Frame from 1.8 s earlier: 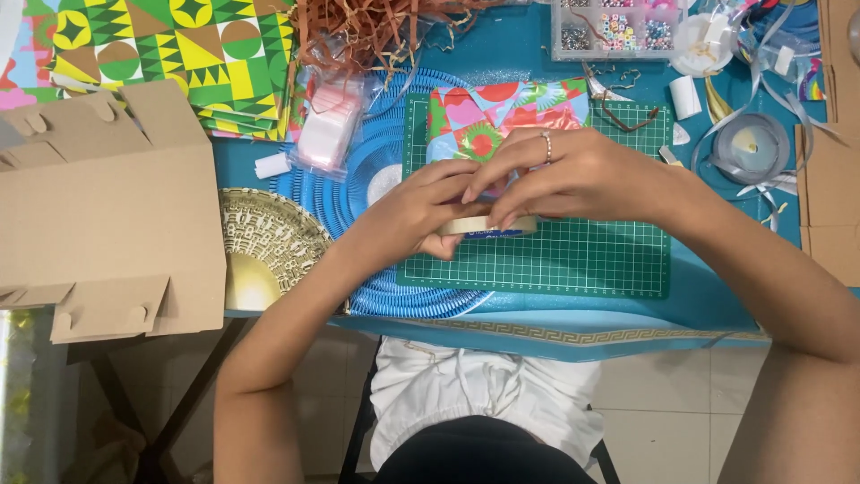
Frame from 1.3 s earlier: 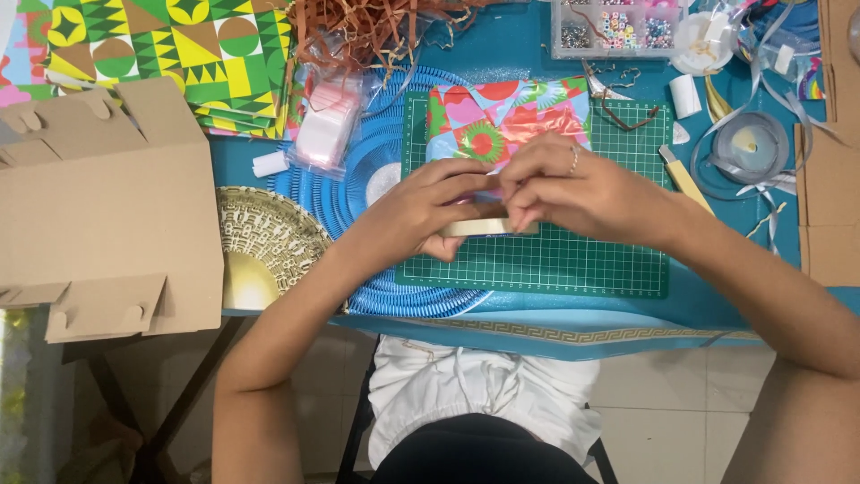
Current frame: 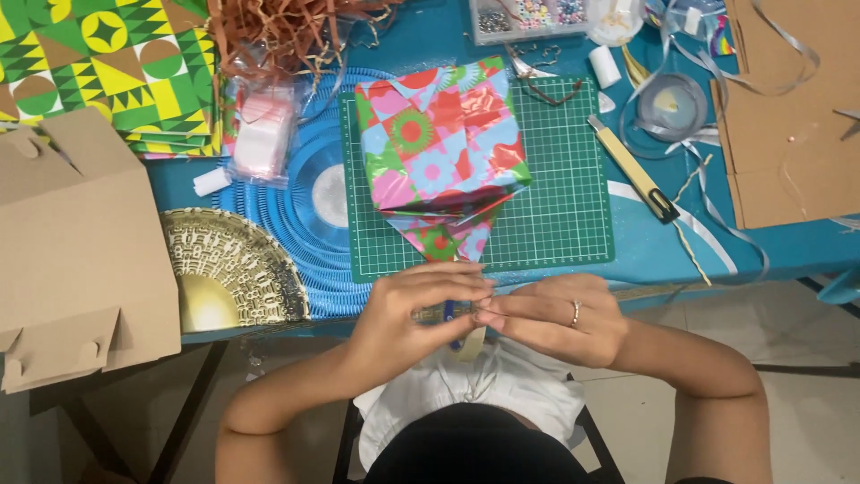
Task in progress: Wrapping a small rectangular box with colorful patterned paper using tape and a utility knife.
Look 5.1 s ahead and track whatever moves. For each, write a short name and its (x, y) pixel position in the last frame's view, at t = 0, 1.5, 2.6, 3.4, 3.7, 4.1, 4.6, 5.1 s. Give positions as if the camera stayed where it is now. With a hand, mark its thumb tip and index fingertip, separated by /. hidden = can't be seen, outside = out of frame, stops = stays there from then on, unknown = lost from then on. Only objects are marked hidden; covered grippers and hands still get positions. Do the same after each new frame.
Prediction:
roll of clear tape: (464, 329) (450, 405) (441, 261) (513, 315) (520, 296) (541, 297) (532, 320) (531, 326)
yellow utility knife: (634, 171) (590, 354) (669, 293) (659, 243) (658, 256) (646, 262) (646, 285) (642, 299)
left hand: (489, 323)/(491, 296) (436, 414)/(460, 407) (452, 213)/(439, 143) (546, 268)/(534, 272) (559, 261)/(548, 257) (552, 250)/(543, 250) (564, 276)/(556, 270) (560, 272)/(551, 269)
right hand: (493, 325)/(488, 327) (625, 350)/(606, 327) (701, 286)/(678, 269) (675, 207)/(669, 211) (659, 223)/(655, 225) (660, 249)/(658, 237) (648, 285)/(665, 259) (672, 297)/(668, 276)

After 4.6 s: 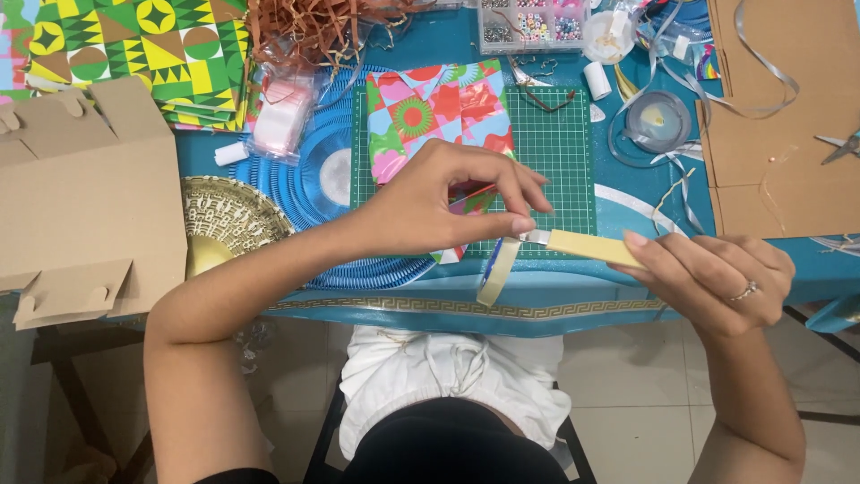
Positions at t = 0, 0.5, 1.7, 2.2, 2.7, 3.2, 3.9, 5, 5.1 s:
roll of clear tape: (499, 269) (497, 275) (424, 454) (419, 404) (426, 272) (418, 244) (404, 253) (400, 254) (395, 267)
yellow utility knife: (605, 250) (600, 263) (513, 437) (512, 369) (542, 255) (522, 227) (518, 236) (521, 242) (514, 242)
left hand: (528, 229)/(522, 226) (525, 226)/(519, 226) (438, 433)/(422, 427) (446, 369)/(423, 357) (453, 220)/(437, 218) (436, 192)/(428, 199) (430, 206)/(408, 213) (414, 222)/(388, 222) (416, 225)/(390, 225)
right hand: (616, 265)/(632, 241) (637, 276)/(635, 257) (528, 442)/(534, 426) (530, 378)/(539, 360) (545, 255)/(549, 247) (529, 225)/(532, 222) (530, 241)/(537, 223) (532, 244)/(540, 226) (526, 246)/(533, 227)

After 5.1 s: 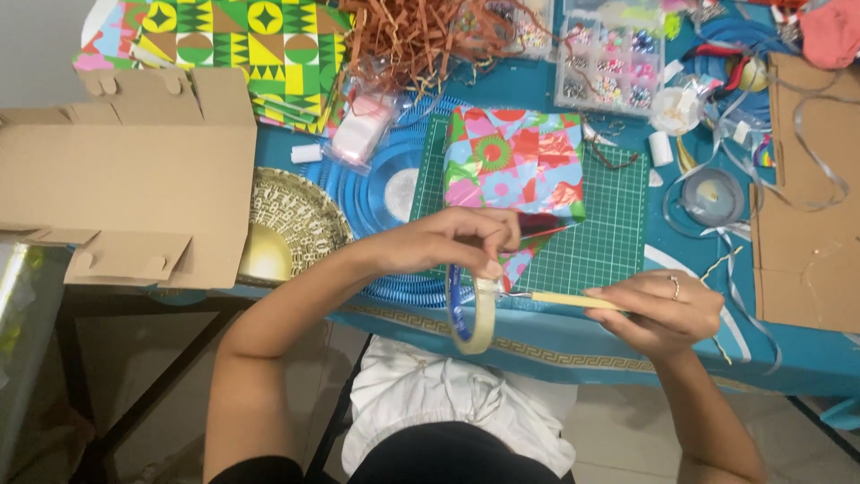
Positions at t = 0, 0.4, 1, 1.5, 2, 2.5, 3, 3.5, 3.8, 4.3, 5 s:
roll of clear tape: (470, 308) (475, 282) (476, 252) (495, 245) (489, 217) (509, 193) (519, 209) (528, 212) (512, 232) (505, 225) (497, 232)
yellow utility knife: (575, 300) (594, 308) (646, 286) (635, 257) (612, 200) (595, 199) (601, 213) (606, 213) (606, 214) (592, 225) (636, 224)
left hand: (499, 271)/(472, 266) (490, 258)/(469, 264) (499, 253)/(498, 257) (508, 207)/(494, 208) (516, 172)/(503, 172) (537, 157)/(523, 164) (553, 181)/(531, 187) (559, 177)/(532, 184) (556, 176)/(532, 183) (524, 180)/(521, 193) (528, 175)/(517, 192)
right hand: (587, 306)/(597, 289) (611, 325)/(628, 304) (650, 305)/(647, 275) (639, 278)/(654, 253) (627, 212)/(624, 200) (625, 203)/(616, 202) (660, 213)/(623, 217) (657, 212)/(627, 216) (655, 213)/(629, 216) (635, 225)/(609, 228) (651, 243)/(659, 224)

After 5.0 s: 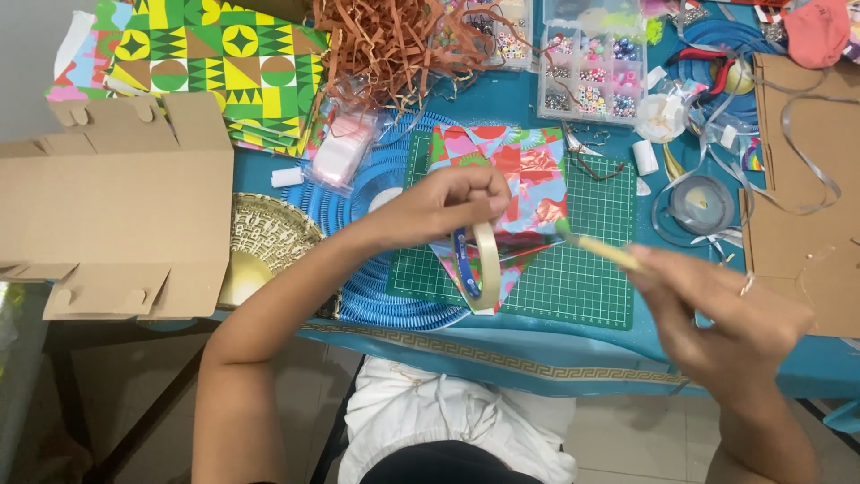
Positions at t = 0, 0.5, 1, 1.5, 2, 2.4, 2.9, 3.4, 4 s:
roll of clear tape: (476, 262) (484, 266) (461, 262) (452, 257) (449, 262) (443, 261) (418, 274) (474, 302) (707, 252)
yellow utility knife: (615, 254) (680, 234) (659, 225) (682, 224) (677, 218) (700, 224) (632, 235) stops
left hand: (504, 204)/(495, 220) (506, 198)/(504, 207) (491, 183)/(488, 193) (475, 177)/(471, 187) (467, 179)/(465, 190) (459, 178)/(459, 190) (416, 197)/(419, 204) (490, 254)/(494, 255) (464, 247)/(453, 263)
right hand: (635, 266)/(642, 247) (684, 267)/(675, 244) (658, 260)/(651, 227) (665, 260)/(662, 218) (672, 248)/(669, 233) (700, 243)/(659, 276) (637, 251)/(654, 228) (465, 336)/(477, 308) (664, 267)/(684, 253)

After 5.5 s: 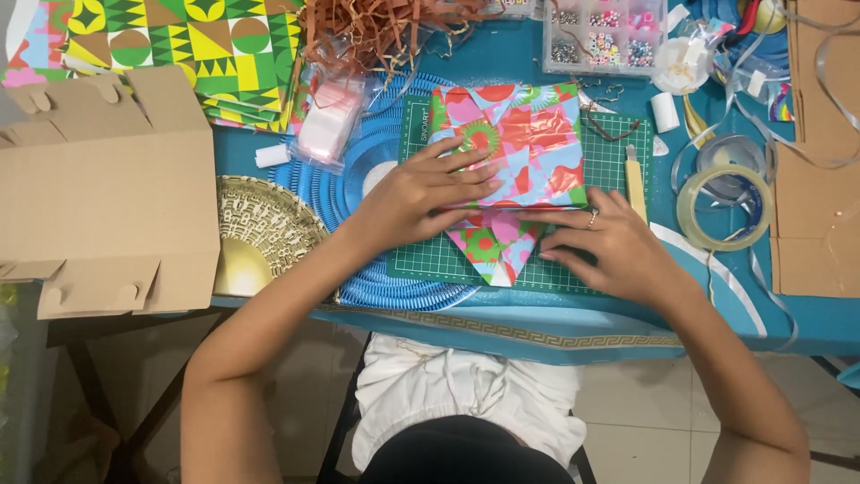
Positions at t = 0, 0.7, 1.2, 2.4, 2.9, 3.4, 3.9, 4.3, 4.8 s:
left hand: (484, 215)/(499, 191) (498, 249)/(508, 218) (510, 222)/(493, 209) (502, 206)/(508, 160) (492, 198)/(507, 167) (489, 194)/(502, 157) (487, 193)/(496, 162) stops
right hand: (544, 255)/(543, 249) (534, 254)/(531, 253) (528, 258)/(538, 254) (525, 219)/(524, 224) (508, 197)/(515, 199) (529, 200)/(533, 196) (509, 180)/(512, 194) (509, 187)/(514, 199) (510, 190)/(535, 187)

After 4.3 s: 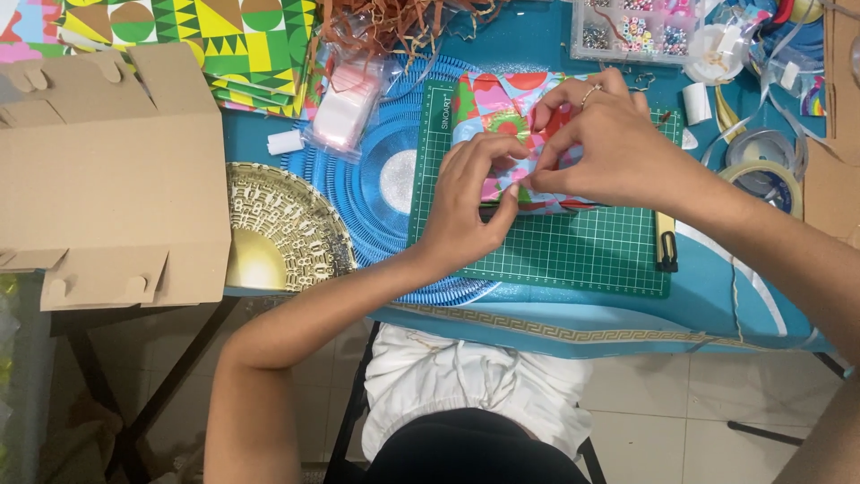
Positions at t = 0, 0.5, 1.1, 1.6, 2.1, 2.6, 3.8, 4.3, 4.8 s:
box wrapped in floral paper: (527, 141) (533, 141) (539, 143) (534, 141) (537, 137) (534, 134) (529, 144) (553, 162) (601, 121)
left hand: (512, 187)/(526, 160) (516, 189)/(527, 160) (519, 189)/(527, 161) (511, 185)/(518, 156) (507, 180)/(508, 150) (506, 178)/(508, 149) (436, 205)/(496, 135) (485, 250)/(541, 135) outside
right hand: (536, 179)/(540, 192) (534, 182)/(561, 179) (545, 190)/(581, 171) (585, 232)/(573, 218) (624, 206)/(571, 196) (602, 217)/(558, 194) (546, 225)/(530, 146) (578, 228)/(569, 136) (669, 162)/(621, 96)

